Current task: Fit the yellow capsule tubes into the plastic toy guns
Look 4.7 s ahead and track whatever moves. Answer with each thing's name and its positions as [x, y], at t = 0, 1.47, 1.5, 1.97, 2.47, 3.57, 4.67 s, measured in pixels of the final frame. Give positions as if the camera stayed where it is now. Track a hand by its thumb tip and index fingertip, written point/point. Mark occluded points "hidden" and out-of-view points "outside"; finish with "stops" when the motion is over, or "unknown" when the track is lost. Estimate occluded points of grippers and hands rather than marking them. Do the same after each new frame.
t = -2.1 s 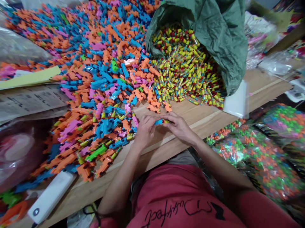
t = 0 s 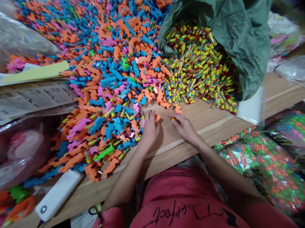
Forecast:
yellow capsule tube: [173, 119] [110, 111] [110, 111] hidden hidden hidden hidden
orange toy gun: [178, 110] [178, 110] [178, 110] [180, 114] hidden [171, 125] hidden
yellow capsule tube: hidden hidden hidden [192, 102] [182, 116] [177, 125] hidden
left hand: [156, 123]/[159, 114] [124, 112]/[119, 98] [131, 111]/[129, 99] [175, 113]/[181, 112] unknown
right hand: [172, 121]/[168, 117] [194, 103]/[190, 102] [194, 103]/[190, 101] [189, 105]/[188, 100] [180, 116]/[176, 115] [174, 127]/[170, 125] [176, 117]/[173, 120]

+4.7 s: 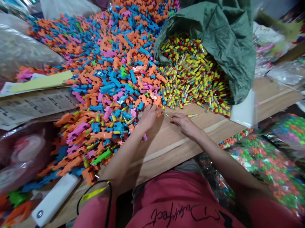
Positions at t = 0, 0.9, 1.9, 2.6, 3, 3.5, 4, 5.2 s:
orange toy gun: [159, 113] [163, 125] [168, 130] hidden hidden hidden hidden hidden
yellow capsule tube: [168, 116] [169, 125] [172, 128] hidden hidden hidden hidden hidden
yellow capsule tube: [192, 116] [192, 116] [192, 116] [187, 118] [184, 121] [173, 120] [173, 123] hidden
orange toy gun: hidden hidden hidden hidden [156, 112] [156, 117] [166, 125] hidden
left hand: [155, 114]/[163, 111] [163, 127]/[165, 125] [163, 132]/[170, 128] [139, 107]/[141, 104] [157, 107]/[150, 110] [156, 120]/[158, 115] [169, 128]/[168, 123] [150, 111]/[156, 106]
right hand: [172, 122]/[169, 125] [167, 127]/[164, 124] [171, 130]/[166, 129] [188, 118]/[186, 118] [184, 123]/[182, 121] [174, 122]/[170, 119] [171, 125]/[166, 122] [164, 115]/[165, 115]

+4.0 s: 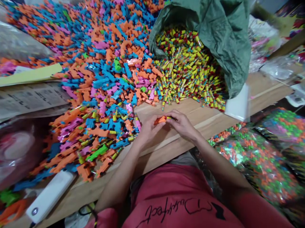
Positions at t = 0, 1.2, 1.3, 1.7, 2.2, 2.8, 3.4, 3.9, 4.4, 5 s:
orange toy gun: hidden [152, 103] [152, 105] [159, 114] [159, 118] [160, 121] hidden hidden hidden hidden
yellow capsule tube: hidden hidden [164, 109] [164, 111] [165, 117] [165, 118] hidden hidden hidden hidden
blue toy gun: hidden hidden hidden hidden hidden hidden hidden hidden [148, 108] [153, 113]
yellow capsule tube: hidden hidden hidden hidden hidden hidden hidden [174, 105] [168, 114] [166, 116]
left hand: [165, 123]/[164, 117] [146, 106]/[152, 101] [150, 106]/[154, 103] [158, 112]/[159, 113] [159, 115]/[159, 120] [159, 117]/[157, 125] [108, 106]/[109, 99] [140, 105]/[137, 98] [157, 114]/[148, 100] [161, 112]/[147, 110]
right hand: [166, 120]/[162, 117] [160, 111]/[161, 111] [163, 113]/[162, 111] [164, 113]/[158, 109] [164, 118]/[159, 115] [165, 119]/[160, 119] [176, 103]/[172, 104] [179, 110]/[171, 108] [168, 115]/[165, 113] [164, 119]/[162, 113]

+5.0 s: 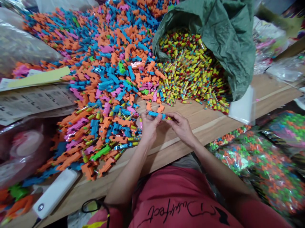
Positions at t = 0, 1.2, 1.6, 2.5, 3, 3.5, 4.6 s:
orange toy gun: [161, 108] [161, 108] [161, 108] [164, 117] [166, 120] [155, 120] hidden
yellow capsule tube: hidden hidden [181, 109] [171, 116] [171, 119] [160, 120] hidden
orange toy gun: [149, 106] [149, 106] [149, 106] [149, 106] [149, 106] [149, 106] [151, 115]
left hand: [163, 114]/[150, 112] [109, 102]/[92, 89] [161, 112]/[163, 109] [164, 119]/[166, 115] [161, 121]/[168, 117] [145, 123]/[154, 119] [148, 116]/[153, 113]
right hand: [167, 120]/[164, 115] [186, 102]/[183, 104] [181, 109]/[176, 105] [170, 117]/[166, 113] [169, 121]/[165, 119] [165, 120]/[163, 118] [174, 112]/[171, 111]

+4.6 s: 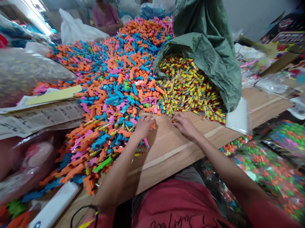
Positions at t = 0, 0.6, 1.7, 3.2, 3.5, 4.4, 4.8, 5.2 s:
orange toy gun: [153, 126] [161, 127] hidden hidden hidden hidden hidden hidden
yellow capsule tube: [173, 121] [168, 128] hidden hidden hidden hidden hidden hidden
yellow capsule tube: hidden [188, 125] [185, 125] [171, 128] [173, 131] hidden hidden hidden
green toy gun: hidden hidden [151, 116] [151, 116] [151, 116] [150, 117] [155, 120] [162, 126]
yellow capsule tube: hidden hidden hidden hidden hidden [194, 115] [185, 125] [169, 125]
left hand: [150, 127]/[155, 125] [161, 129]/[163, 127] unknown
right hand: [174, 123]/[172, 122] [166, 129]/[161, 126] [186, 127]/[185, 126] [168, 130]/[166, 125] [168, 133]/[168, 131] [195, 116]/[193, 113] [184, 125]/[183, 125] [170, 127]/[166, 123]

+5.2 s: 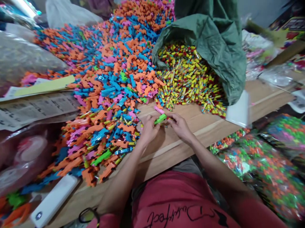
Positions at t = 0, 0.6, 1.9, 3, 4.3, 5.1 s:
green toy gun: [161, 119] [160, 121] [155, 132] [156, 134] hidden hidden
yellow capsule tube: [168, 118] [167, 120] [162, 132] [163, 133] hidden hidden
pink toy gun: [159, 110] [159, 110] [159, 110] [159, 110] [159, 110] [162, 117]
yellow capsule tube: hidden hidden [159, 128] [159, 128] [159, 129] [169, 119]
left hand: [159, 123]/[161, 120] [160, 124]/[162, 120] [151, 133]/[157, 130] [151, 136]/[157, 132] unknown
right hand: [169, 120]/[164, 116] [167, 122]/[163, 120] [160, 131]/[158, 133] [160, 134]/[156, 134] [162, 128]/[159, 126] [169, 121]/[166, 118]

